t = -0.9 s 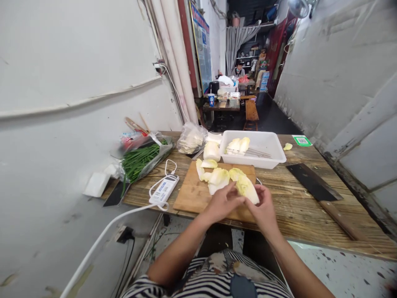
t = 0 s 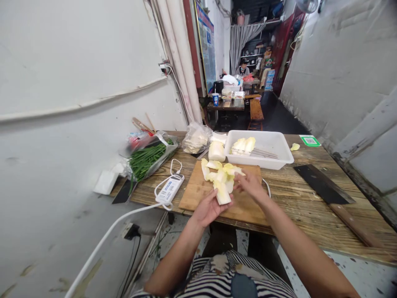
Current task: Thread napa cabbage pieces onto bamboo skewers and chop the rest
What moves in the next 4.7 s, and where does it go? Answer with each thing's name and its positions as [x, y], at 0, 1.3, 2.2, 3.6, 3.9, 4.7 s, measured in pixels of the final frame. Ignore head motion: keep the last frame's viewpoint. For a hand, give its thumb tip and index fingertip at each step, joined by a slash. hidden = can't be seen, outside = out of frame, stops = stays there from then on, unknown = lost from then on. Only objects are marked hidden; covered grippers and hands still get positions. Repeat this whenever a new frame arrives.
napa cabbage heart: [221, 189] [229, 190] [227, 191] [234, 187] [237, 186] [230, 180]
left hand: [218, 189]/[225, 186] [227, 192]/[228, 184] [226, 195]/[223, 182] [235, 192]/[232, 173] [228, 191]/[230, 174] [230, 185]/[231, 177]
right hand: [235, 175]/[234, 172] [227, 176]/[227, 176] [229, 191]/[227, 188] [239, 193]/[240, 182] [245, 185]/[241, 184] [237, 193]/[232, 185]

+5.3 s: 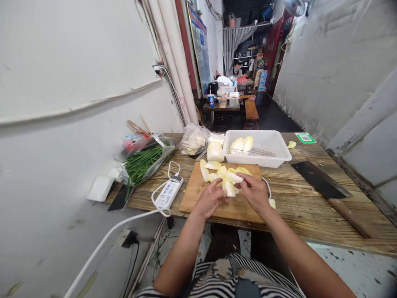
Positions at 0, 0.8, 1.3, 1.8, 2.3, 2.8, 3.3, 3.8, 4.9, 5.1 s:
napa cabbage heart: [228, 185] [223, 175] [231, 176] [231, 181] [236, 179] [231, 179] [223, 173] [273, 172] [287, 166] [287, 166]
large napa cabbage leaf: [244, 172] [244, 172] [244, 172] [244, 172] [244, 172] [244, 172] [244, 172] [244, 172] [244, 172] [246, 180]
left hand: [228, 191]/[225, 179] [220, 179]/[215, 170] [233, 180]/[230, 175] [231, 181]/[230, 180] [233, 181]/[231, 172] [228, 179]/[228, 178] [221, 175]/[218, 173] [228, 180]/[226, 175] [241, 203]/[246, 195] [247, 202]/[247, 193]
right hand: [239, 179]/[236, 174] [232, 175]/[228, 180] [234, 180]/[232, 179] [234, 181]/[232, 183] [239, 177]/[236, 179] [236, 177]/[234, 178] [230, 170]/[230, 167] [268, 171]/[269, 171] [251, 189]/[253, 188] [278, 194]/[281, 193]

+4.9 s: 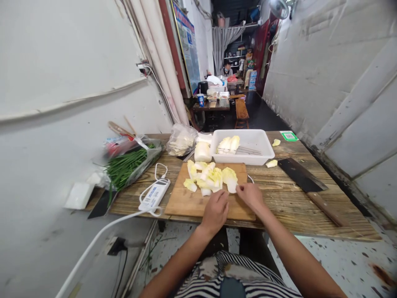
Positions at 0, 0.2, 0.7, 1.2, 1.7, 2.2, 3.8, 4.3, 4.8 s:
cleaver with wooden handle: [304, 179] [304, 179] [301, 175] [273, 183] [228, 195] hidden [302, 181] hidden hidden
large napa cabbage leaf: [230, 180] [230, 179] [234, 182] [219, 202] [218, 204] [219, 202] [230, 205] [238, 201] [238, 168]
left hand: [226, 202]/[230, 193] [232, 200]/[232, 192] [231, 195]/[231, 197] [208, 212]/[214, 208] [209, 211]/[214, 206] [211, 211]/[215, 205] [215, 210]/[220, 207] [232, 204]/[239, 194] [235, 183]/[237, 175]
right hand: [237, 188]/[239, 186] [261, 191]/[265, 189] [307, 190]/[315, 189] unknown

